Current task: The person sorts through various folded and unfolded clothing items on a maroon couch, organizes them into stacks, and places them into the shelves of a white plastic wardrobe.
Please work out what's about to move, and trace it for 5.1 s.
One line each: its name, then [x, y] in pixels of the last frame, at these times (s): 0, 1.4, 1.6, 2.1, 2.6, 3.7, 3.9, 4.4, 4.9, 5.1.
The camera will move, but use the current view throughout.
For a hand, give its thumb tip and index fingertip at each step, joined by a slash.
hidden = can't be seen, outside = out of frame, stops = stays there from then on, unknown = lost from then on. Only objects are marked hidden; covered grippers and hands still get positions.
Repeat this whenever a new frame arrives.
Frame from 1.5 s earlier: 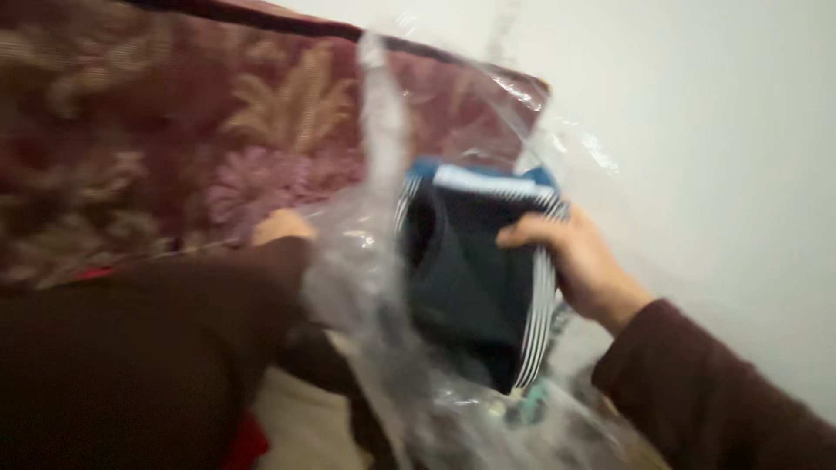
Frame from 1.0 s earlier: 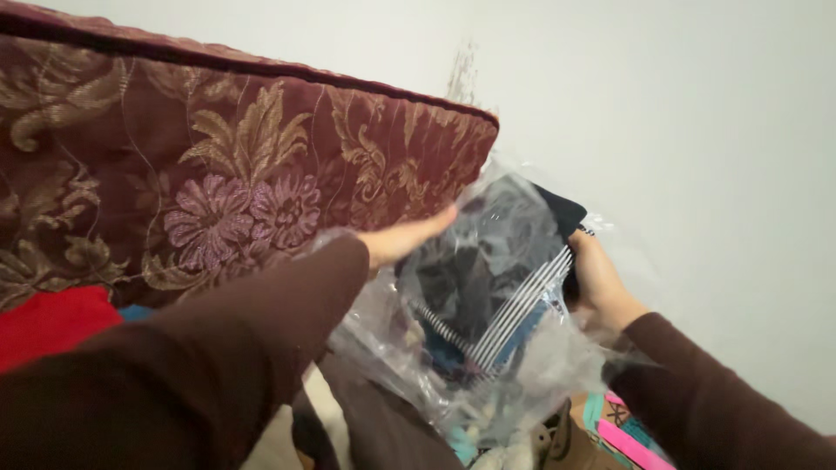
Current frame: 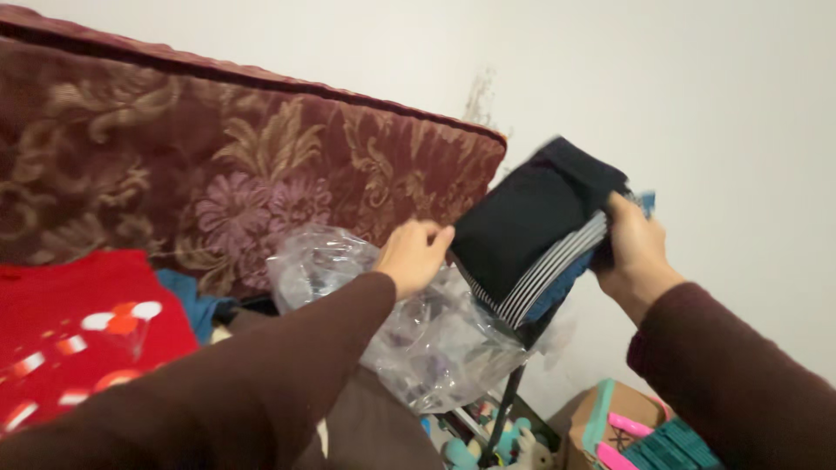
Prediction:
stack of folded dark and striped clothes: [542, 235] outside outside outside outside outside stops
black and white striped pants: hidden outside outside outside [121, 140] outside outside outside outside outside
plain teal folded garment: [559, 287] outside outside outside outside outside stops
pale blue garment with yellow prints: hidden hidden [27, 304] [16, 299] outside hidden hidden hidden hidden hidden
left hand: [449, 234]/[439, 229] outside outside outside outside outside outside outside outside outside
right hand: [601, 194]/[591, 190] outside outside outside [184, 113]/[125, 129] outside outside outside outside outside

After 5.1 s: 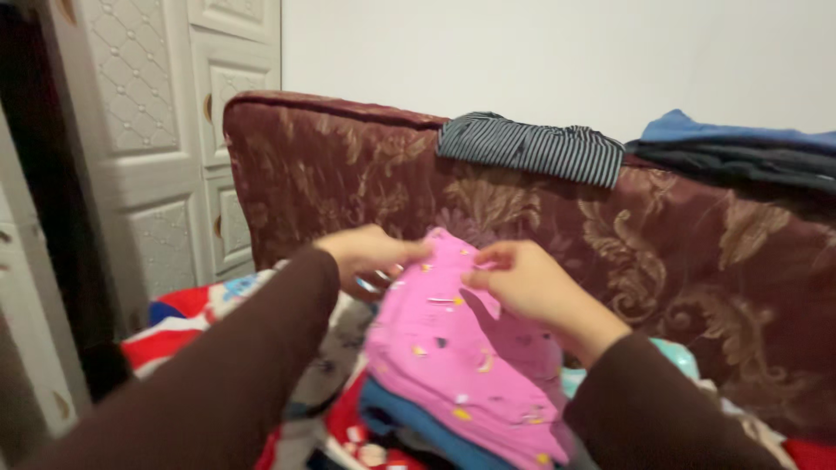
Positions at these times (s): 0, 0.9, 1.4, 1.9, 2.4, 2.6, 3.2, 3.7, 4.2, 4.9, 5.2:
pink unicorn shirt: [464, 346] [344, 343] [322, 398] [322, 398] [322, 398] [322, 398] [408, 326] [339, 268] [302, 199] [276, 287] [289, 269]
cream pajamas with blue cartoon print: hidden [316, 317] [394, 189] [746, 314] outside outside outside hidden hidden hidden hidden
left hand: [427, 252]/[413, 273] [301, 307]/[251, 283] [378, 167]/[407, 172] [706, 272]/[744, 264] [475, 296]/[485, 303] [362, 256]/[369, 265] [399, 256]/[412, 283] [355, 179]/[429, 243] [303, 213]/[319, 229] [289, 267]/[289, 280] [309, 256]/[305, 250]
right hand: [471, 275]/[479, 272] [413, 316]/[435, 314] [440, 288]/[461, 295] outside/[808, 350] [641, 398]/[661, 357] [433, 357]/[457, 313] [517, 296]/[493, 292] [458, 218]/[457, 214] [430, 187]/[420, 192] [355, 294]/[374, 301] [367, 281]/[378, 282]

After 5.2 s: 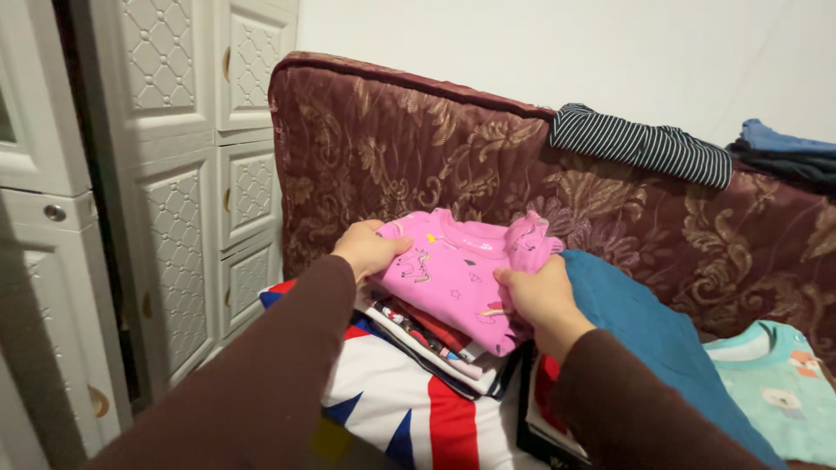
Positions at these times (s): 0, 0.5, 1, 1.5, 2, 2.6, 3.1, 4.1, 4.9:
pink unicorn shirt: [457, 272] [455, 299] [461, 297] [466, 301] [424, 232] outside hidden outside outside
stack of folded shirts with white apple-print shirt: [438, 346] [438, 346] [407, 345] [421, 355] [424, 281] hidden hidden outside outside
left hand: [408, 247]/[390, 239] [397, 253]/[369, 265] [363, 269]/[382, 288] [382, 323]/[383, 324] [359, 297]/[391, 304] outside unknown
right hand: [499, 277]/[506, 277] [510, 290]/[540, 293] [432, 375]/[449, 269] [471, 370]/[443, 285] [432, 283]/[446, 227] unknown

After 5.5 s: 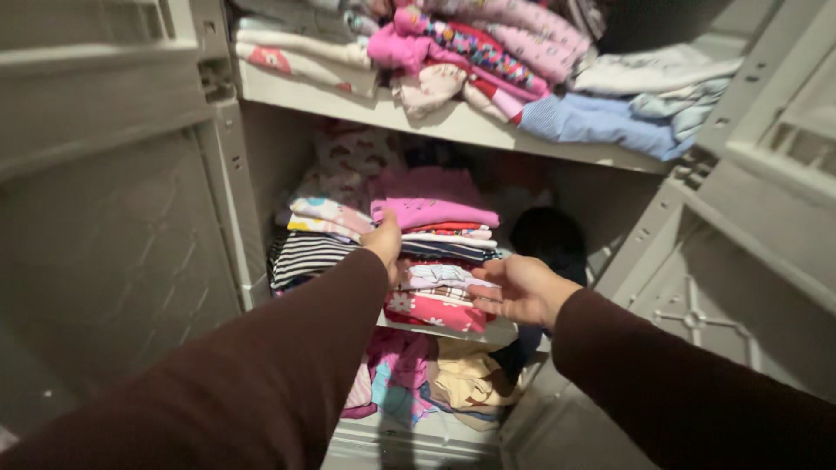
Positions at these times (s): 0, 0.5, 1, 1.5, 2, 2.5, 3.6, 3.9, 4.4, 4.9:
left hand: [392, 209]/[383, 235] [552, 172]/[545, 217] unknown
right hand: [489, 267]/[478, 268] [689, 288]/[675, 304] unknown

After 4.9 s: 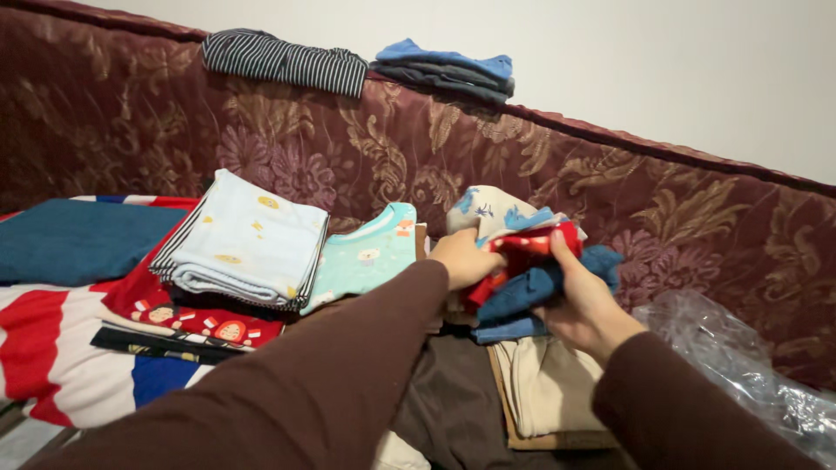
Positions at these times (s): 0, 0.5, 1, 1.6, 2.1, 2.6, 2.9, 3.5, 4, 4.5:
cream pajamas with blue cartoon print: [496, 213] [376, 172] [381, 144] [449, 217] stops
plain teal folded garment: [85, 242] [85, 242] [85, 242] [85, 242] [85, 242] [177, 242] [122, 247] outside outside outside
teal ruffled top: [542, 287] [541, 261] [532, 234] [350, 103] [137, 120] [223, 210] [157, 220] outside outside outside
red printed sweater: [522, 251] [439, 199] [381, 202] [431, 234] stops
left hand: [508, 257]/[495, 240] [401, 178]/[398, 176] [347, 178]/[349, 147] [239, 85]/[335, 158] [112, 118]/[133, 133] [199, 200]/[191, 203] [97, 200]/[111, 211] outside unknown
right hand: [552, 234]/[524, 243] [576, 249]/[560, 248] [561, 204]/[542, 207] [354, 92]/[345, 88] [185, 127]/[197, 125] [254, 206]/[290, 182] [192, 211]/[201, 225] outside unknown

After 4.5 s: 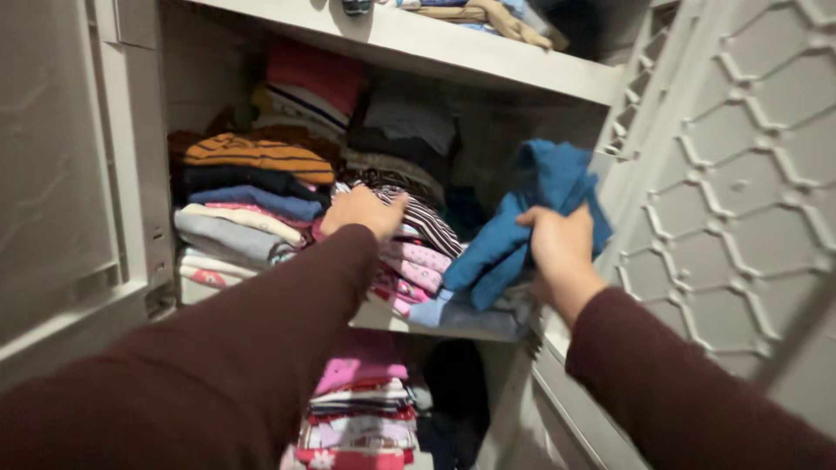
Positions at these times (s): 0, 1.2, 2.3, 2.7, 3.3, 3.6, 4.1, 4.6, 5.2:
plain teal folded garment: [509, 268] [435, 214] hidden hidden hidden hidden hidden hidden hidden
teal ruffled top: [536, 215] [435, 193] hidden hidden hidden hidden hidden hidden hidden
left hand: [400, 200]/[369, 205] [428, 175]/[422, 172] unknown
right hand: [525, 215]/[540, 193] [444, 239]/[487, 197] unknown

